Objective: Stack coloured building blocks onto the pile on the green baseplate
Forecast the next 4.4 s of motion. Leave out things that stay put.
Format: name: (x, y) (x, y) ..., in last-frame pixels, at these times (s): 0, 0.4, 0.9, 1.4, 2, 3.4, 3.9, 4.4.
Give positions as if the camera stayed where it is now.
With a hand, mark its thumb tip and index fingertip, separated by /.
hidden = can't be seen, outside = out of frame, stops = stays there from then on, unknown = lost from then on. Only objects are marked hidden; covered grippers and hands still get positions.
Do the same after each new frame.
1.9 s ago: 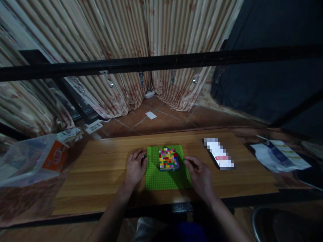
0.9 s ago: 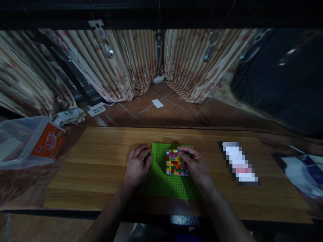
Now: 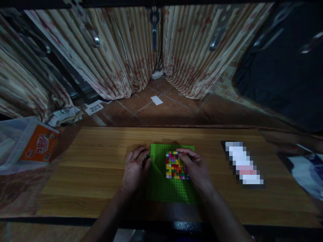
small yellow block: hidden hidden (145, 170) (160, 173) (187, 177) (180, 153) stops
left hand: (149, 158)/(150, 153) (151, 163)/(151, 156) (145, 173)/(149, 166) (140, 173)/(145, 167) (142, 171)/(145, 169) stops
right hand: (178, 153)/(176, 152) (178, 155)/(176, 151) (156, 185)/(146, 182) (145, 171)/(141, 170) (188, 180)/(182, 175) (180, 155)/(179, 151) stops

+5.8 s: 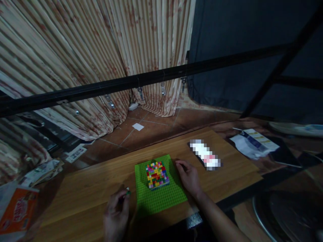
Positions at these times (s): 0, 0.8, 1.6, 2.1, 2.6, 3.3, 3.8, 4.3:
small green block: (128, 193) (154, 163) (161, 161) hidden hidden hidden hidden hidden
left hand: (128, 196)/(127, 193) (152, 166)/(154, 163) (159, 163)/(163, 161) (159, 164)/(162, 163) (159, 164)/(163, 163) (159, 163)/(163, 161) (159, 164)/(163, 164) (152, 167)/(154, 159)

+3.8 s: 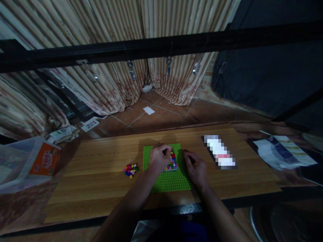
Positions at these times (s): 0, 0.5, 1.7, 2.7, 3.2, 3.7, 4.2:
small pale yellow block: hidden hidden hidden (151, 160) (157, 153) (172, 147) (172, 148)
left hand: (169, 149)/(173, 150) (161, 151)/(165, 143) (139, 168)/(141, 168) (152, 161)/(151, 158) (154, 156)/(156, 155) (170, 148)/(175, 145) (170, 149)/(175, 147)

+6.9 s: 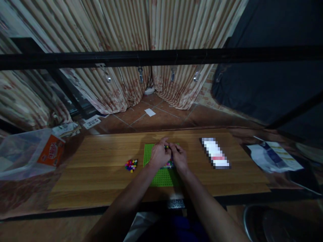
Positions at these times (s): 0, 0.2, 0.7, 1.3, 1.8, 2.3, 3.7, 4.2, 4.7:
small orange-yellow block: hidden hidden hidden hidden hidden (141, 164) (174, 146) hidden hidden
left hand: (168, 150)/(171, 140) (165, 148)/(168, 136) (132, 164)/(135, 155) (137, 161)/(140, 162) (138, 165)/(139, 163) (139, 166)/(141, 163) (174, 148)/(175, 148) (173, 149)/(175, 150) (173, 148)/(177, 146)
right hand: (171, 143)/(167, 146) (175, 143)/(169, 146) (179, 167)/(181, 157) (176, 170)/(177, 162) (177, 169)/(176, 163) (177, 169)/(176, 164) stops

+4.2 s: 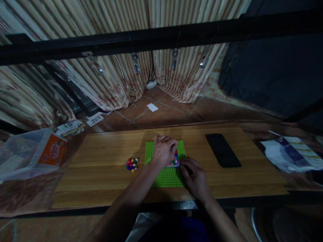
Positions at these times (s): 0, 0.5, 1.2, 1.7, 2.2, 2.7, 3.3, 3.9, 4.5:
small white block: (136, 159) (136, 159) (136, 159) (136, 159) (136, 159) (136, 159) (136, 159) (145, 155) (160, 149)
left hand: (176, 146)/(178, 147) (175, 146)/(180, 144) (175, 147)/(180, 144) (157, 147)/(155, 138) (164, 156)/(160, 147) (168, 157)/(162, 146) (136, 163)/(137, 159) (144, 156)/(147, 156) (159, 150)/(161, 148)
right hand: (181, 167)/(179, 164) (182, 167)/(178, 165) (182, 167)/(179, 165) (184, 161)/(182, 155) (175, 156)/(176, 146) (180, 155)/(179, 145) (191, 161)/(189, 155) (191, 161)/(188, 158) (189, 162)/(186, 159)

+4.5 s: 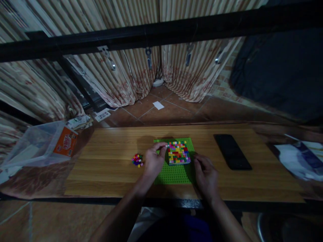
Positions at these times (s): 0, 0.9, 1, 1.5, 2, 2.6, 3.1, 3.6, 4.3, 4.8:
left hand: (166, 147)/(168, 146) (168, 146)/(169, 144) (168, 146)/(167, 142) (169, 147)/(171, 140) (170, 146)/(172, 142) (170, 147)/(172, 143) (155, 152)/(156, 145) (141, 168)/(144, 165) (141, 164)/(145, 164) (145, 163)/(149, 161)

